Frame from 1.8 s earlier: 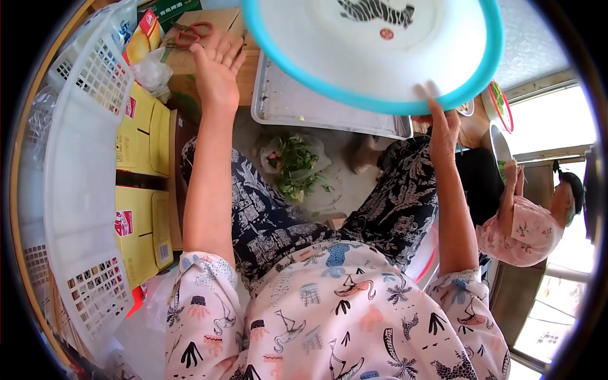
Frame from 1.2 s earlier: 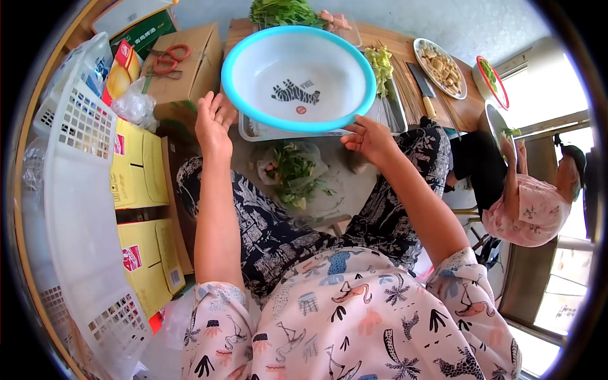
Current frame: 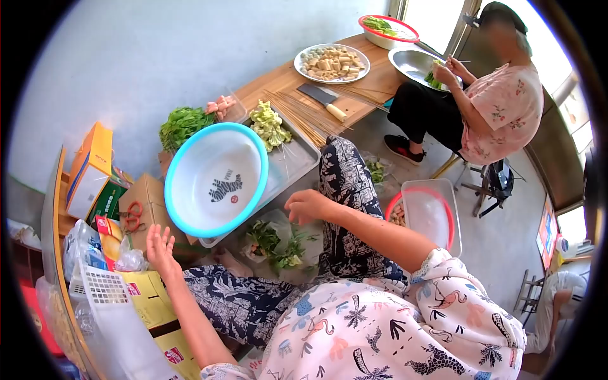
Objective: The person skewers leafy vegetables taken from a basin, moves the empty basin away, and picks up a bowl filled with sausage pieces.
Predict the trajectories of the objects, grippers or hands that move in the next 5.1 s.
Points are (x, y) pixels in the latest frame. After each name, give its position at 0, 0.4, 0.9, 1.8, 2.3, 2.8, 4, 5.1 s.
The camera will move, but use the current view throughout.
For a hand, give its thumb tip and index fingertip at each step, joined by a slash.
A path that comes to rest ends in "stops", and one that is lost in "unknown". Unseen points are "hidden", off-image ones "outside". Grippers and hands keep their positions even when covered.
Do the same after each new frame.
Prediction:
white basin with blue rim and zebra print: (217, 180) (217, 180) (217, 180) (217, 180) (217, 180) (217, 180) (219, 180) (214, 161)
clear rectangular plastic tray: (430, 217) (430, 217) (430, 217) (430, 217) (430, 217) (433, 216) (456, 267) (455, 264)
left hand: (154, 233)/(152, 225) (163, 219)/(162, 212) (167, 222)/(166, 218) (161, 228)/(160, 227) (172, 226)/(173, 224) (170, 224)/(173, 224) (194, 224)/(202, 230) (202, 216)/(202, 214)
right hand: (291, 205)/(288, 208) (292, 216)/(293, 218) (301, 234)/(302, 230) (428, 194)/(427, 189) (434, 261)/(431, 265) (425, 259)/(422, 264) (434, 288)/(428, 284) (430, 283)/(420, 281)

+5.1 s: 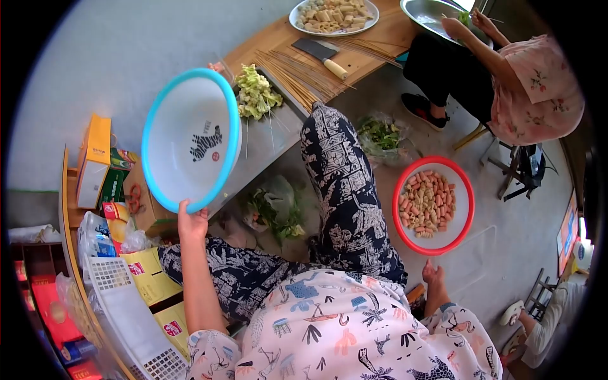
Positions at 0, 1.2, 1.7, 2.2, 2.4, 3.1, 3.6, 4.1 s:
white basin with blue rim and zebra print: (191, 141) (321, 46) (269, 52) (438, 132) (482, 179) (479, 268) (473, 267) (473, 267)
left hand: (186, 197)/(189, 193) (296, 72)/(296, 75) (218, 108)/(220, 100) (382, 110)/(377, 114) (453, 173)/(449, 162) (290, 153)/(299, 140) (235, 195)/(242, 188) (227, 207)/(232, 202)
right hand: (439, 267)/(430, 262) (427, 245)/(423, 246) (429, 250)/(427, 257) (514, 213)/(495, 191) (478, 236)/(471, 227) (459, 284)/(455, 277) (446, 254)/(433, 254) (438, 247)/(432, 249)

